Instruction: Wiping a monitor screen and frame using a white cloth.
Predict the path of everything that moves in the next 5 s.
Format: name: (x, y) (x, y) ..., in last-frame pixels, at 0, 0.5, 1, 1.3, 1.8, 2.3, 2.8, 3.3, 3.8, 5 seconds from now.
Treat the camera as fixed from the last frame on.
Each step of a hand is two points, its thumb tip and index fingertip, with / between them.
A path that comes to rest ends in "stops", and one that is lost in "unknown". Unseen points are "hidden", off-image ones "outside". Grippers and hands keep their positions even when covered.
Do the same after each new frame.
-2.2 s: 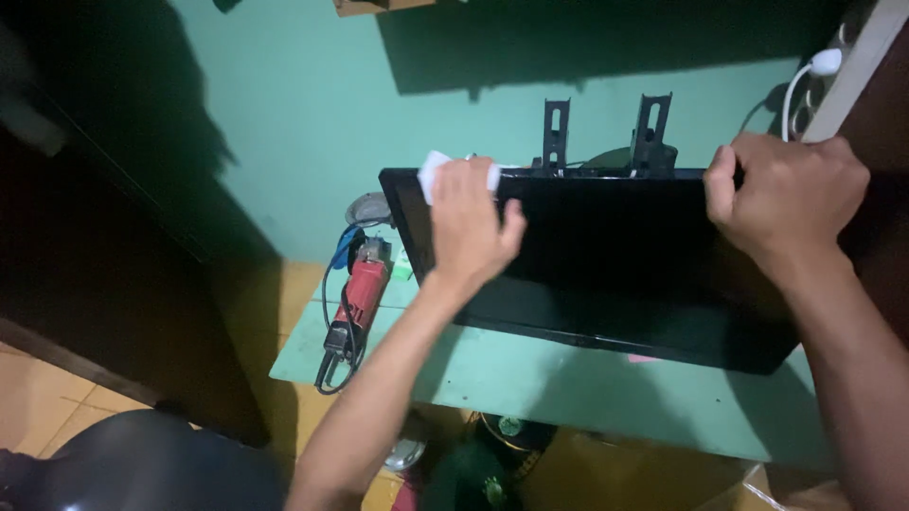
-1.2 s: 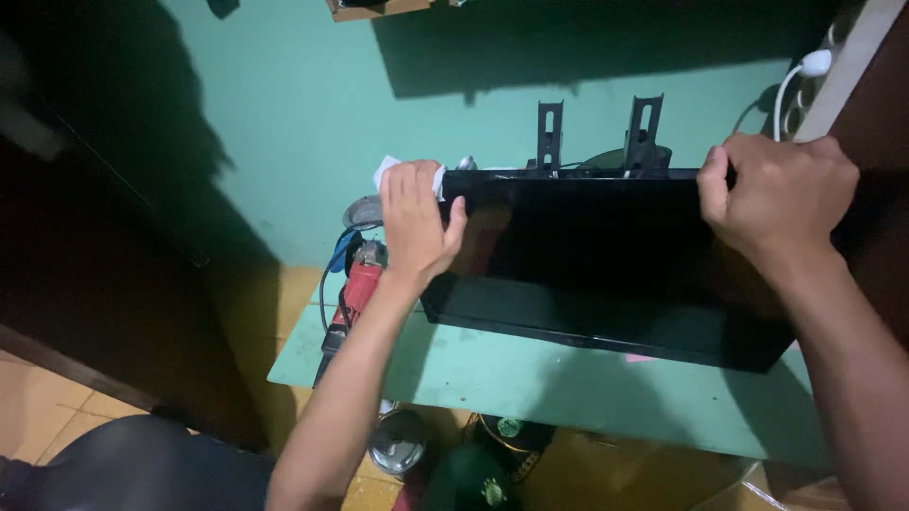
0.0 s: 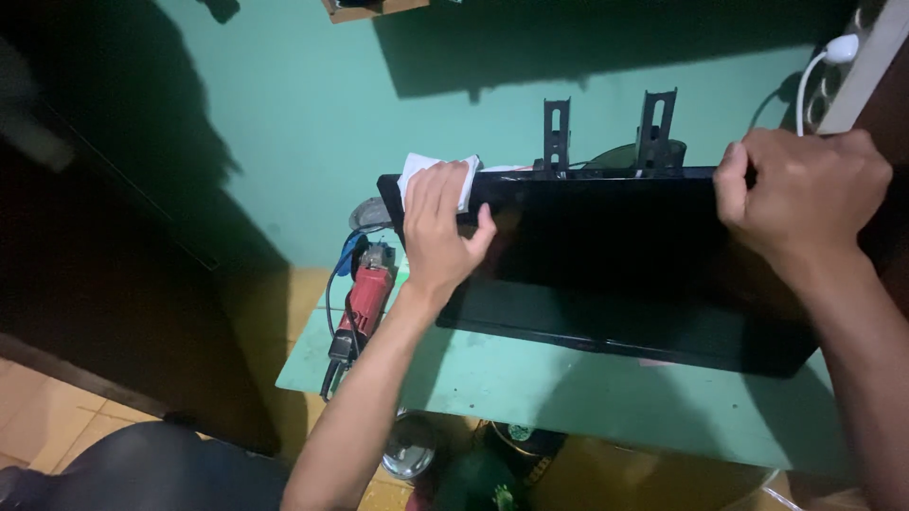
white cloth: (435, 176) (535, 173) (421, 177) (404, 178) (552, 168) (437, 172) (444, 177) (557, 169) (462, 169) (549, 169)
left hand: (480, 207)/(462, 165) (552, 211)/(562, 173) (446, 194)/(449, 171) (434, 190)/(437, 172) (582, 197)/(589, 167) (457, 191)/(463, 168) (471, 195)/(474, 170) (586, 198)/(593, 168) (480, 193)/(488, 169) (575, 192)/(581, 168)

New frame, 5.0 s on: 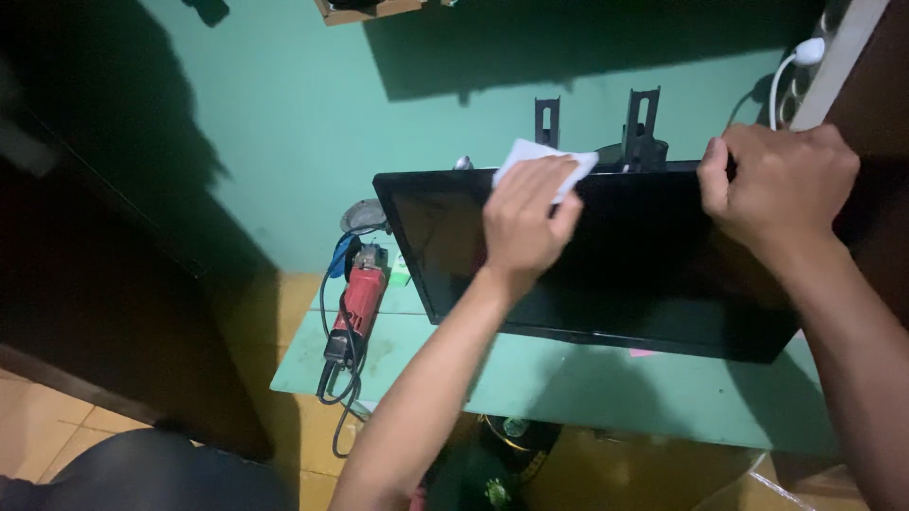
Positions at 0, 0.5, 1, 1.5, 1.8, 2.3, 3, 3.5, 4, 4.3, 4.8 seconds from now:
white cloth: (541, 165) (446, 167) (566, 164) (475, 167) (419, 173) (409, 175) (547, 167) (466, 166) (392, 171) (437, 168) (558, 162)
left hand: (566, 187)/(571, 164) (468, 186)/(472, 166) (597, 185)/(601, 162) (495, 188)/(500, 167) (433, 182)/(436, 167) (425, 184)/(428, 168) (575, 190)/(578, 160) (485, 185)/(491, 163) (397, 184)/(405, 164) (451, 188)/(456, 164) (580, 188)/(592, 158)

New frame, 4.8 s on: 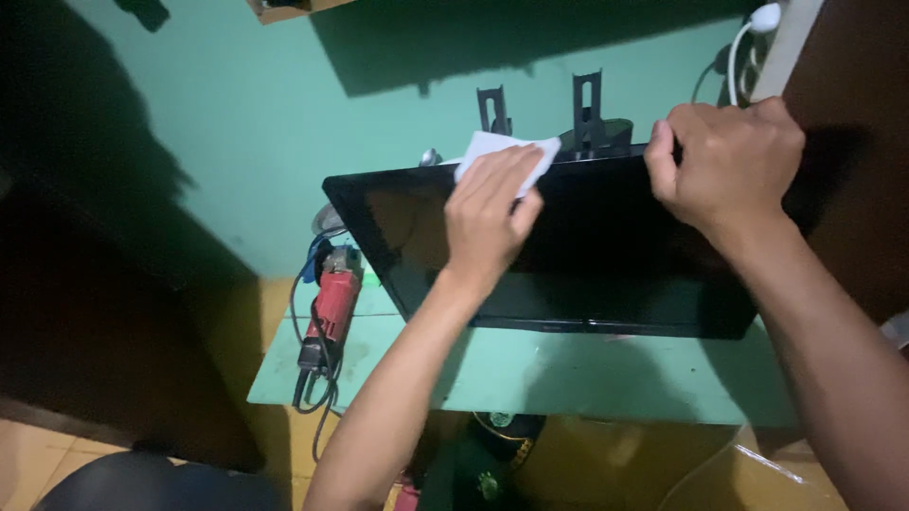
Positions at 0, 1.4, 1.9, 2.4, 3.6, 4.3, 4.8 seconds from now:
white cloth: (504, 156) (494, 156) (403, 164) (505, 153) (406, 165) (581, 149) (423, 166)
left hand: (529, 181)/(538, 151) (516, 178)/(523, 151) (422, 181)/(426, 158) (530, 178)/(534, 151) (428, 178)/(433, 158) (609, 175)/(618, 141) (441, 182)/(444, 158)

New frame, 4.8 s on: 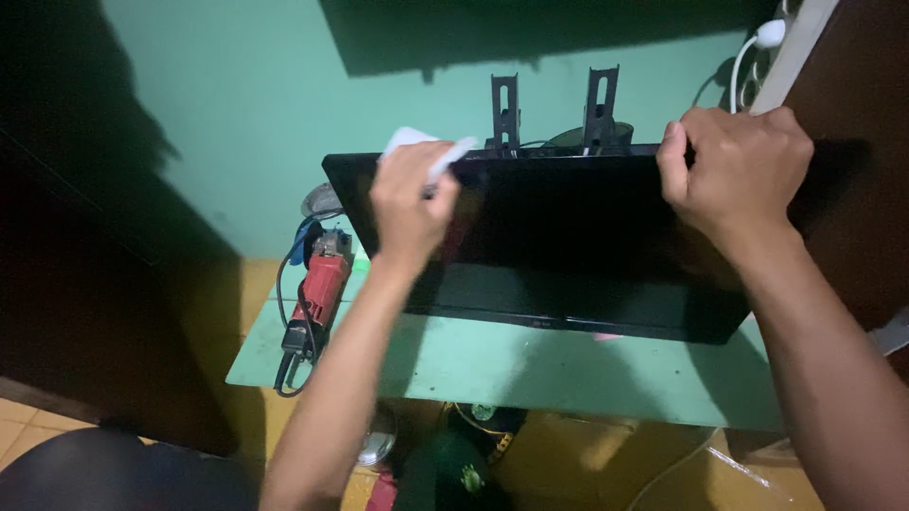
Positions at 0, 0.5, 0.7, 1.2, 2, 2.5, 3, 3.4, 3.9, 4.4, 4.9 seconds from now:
white cloth: (425, 152) (361, 150) (416, 152) (591, 148) (398, 160) (527, 147) (464, 152) (366, 157) (392, 155) (445, 155) (423, 158)
left hand: (442, 170)/(447, 146) (386, 166)/(391, 147) (445, 172)/(448, 150) (618, 180)/(632, 142) (424, 169)/(425, 147) (554, 177)/(562, 144) (499, 183)/(500, 146) (400, 181)/(395, 152) (445, 189)/(427, 146) (478, 193)/(471, 144) (468, 195)/(455, 146)

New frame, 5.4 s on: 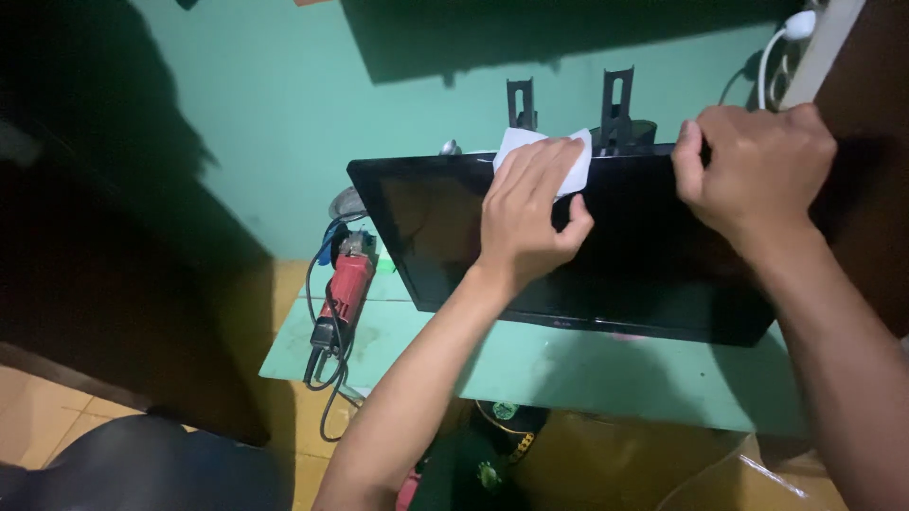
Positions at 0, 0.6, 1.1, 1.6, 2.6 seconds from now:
white cloth: (543, 156) (404, 166) (481, 162) (453, 168) (531, 166)
left hand: (573, 198)/(575, 144) (427, 193)/(427, 157) (525, 202)/(510, 155) (488, 201)/(481, 155) (597, 215)/(566, 157)
right hand: (693, 130)/(709, 155) (686, 143)/(712, 166) (684, 144)/(712, 166) (688, 150)/(704, 177) (681, 148)/(700, 168)

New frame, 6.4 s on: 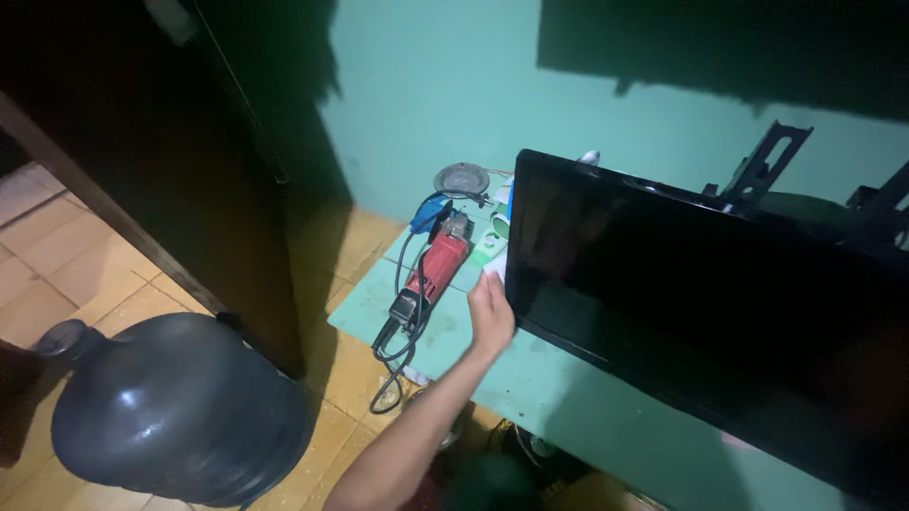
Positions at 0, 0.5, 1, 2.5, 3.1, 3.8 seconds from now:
white cloth: (496, 267) (477, 180) (653, 192) (807, 234) (905, 293) (837, 269)
left hand: (494, 272)/(504, 274) (471, 172)/(487, 190) (675, 226)/(690, 191) (813, 271)/(853, 228) (885, 321)/outside (758, 234)/(760, 212)

